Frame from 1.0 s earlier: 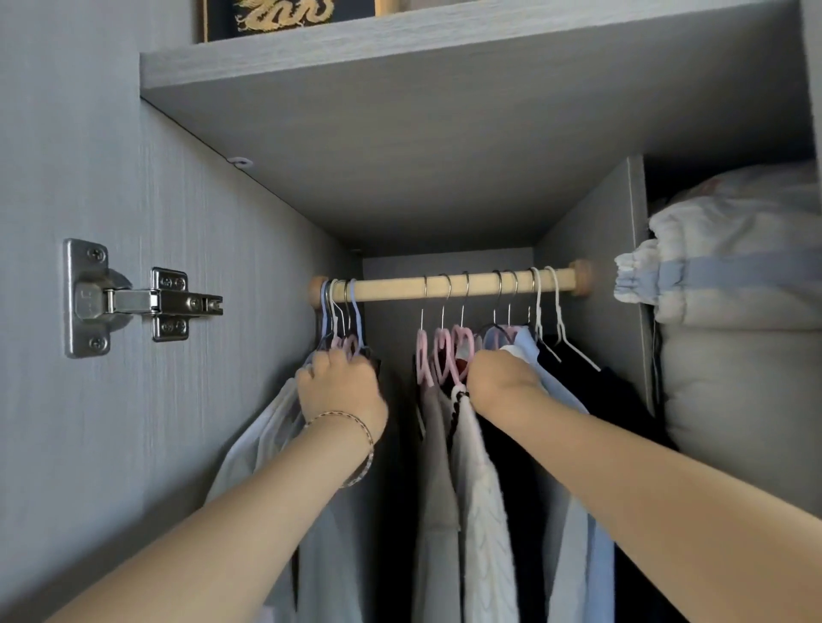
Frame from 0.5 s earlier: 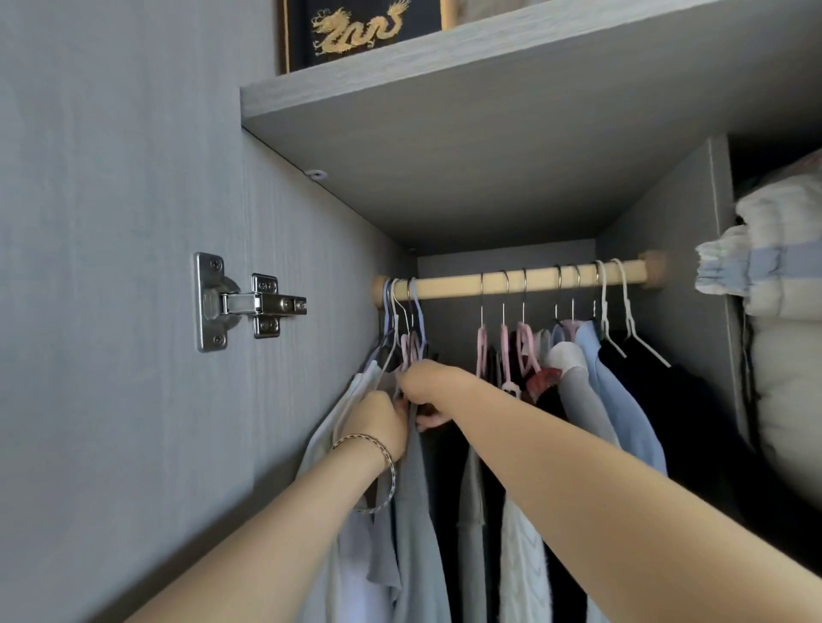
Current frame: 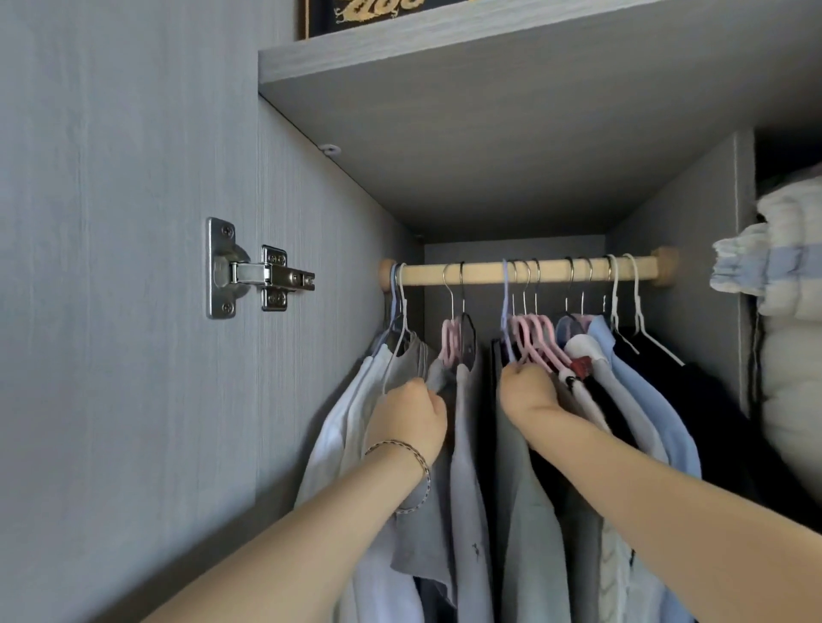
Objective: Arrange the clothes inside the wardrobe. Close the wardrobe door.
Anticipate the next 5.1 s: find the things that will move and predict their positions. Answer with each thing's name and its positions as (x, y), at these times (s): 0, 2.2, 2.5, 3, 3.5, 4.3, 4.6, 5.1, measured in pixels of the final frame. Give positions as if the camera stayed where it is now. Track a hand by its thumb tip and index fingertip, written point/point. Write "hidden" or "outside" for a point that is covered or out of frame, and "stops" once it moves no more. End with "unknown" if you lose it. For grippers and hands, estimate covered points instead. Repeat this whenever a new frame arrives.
grey wardrobe door: (122, 353) (122, 353) (122, 353) (122, 353) (122, 353) (122, 353) (122, 353) (223, 613)
grey-green shirt on blue hanger: (530, 527) (591, 565) outside stops
grey-purple shirt on black hanger: (470, 514) (545, 545) (495, 561) stops
grey T-shirt on pink hanger: (426, 520) (511, 519) (476, 490) (461, 513) (462, 520) stops
pale lavender T-shirt on white hanger: (383, 565) (461, 529) (450, 556) (424, 591) outside hidden hidden hidden
white printed T-shirt: (337, 443) (382, 513) (390, 537) (346, 601) stops
white cable-knit sweater: (613, 559) (613, 559) (574, 532) (547, 561) stops
left hand: (428, 381)/(426, 398) (376, 382)/(370, 366) (402, 373)/(399, 388) (464, 418)/(462, 379) (427, 474)/(424, 441) unknown
right hand: (511, 366)/(512, 376) (457, 366)/(453, 375) (528, 367)/(545, 353) (511, 366)/(549, 343) (548, 501)/(581, 476) unknown

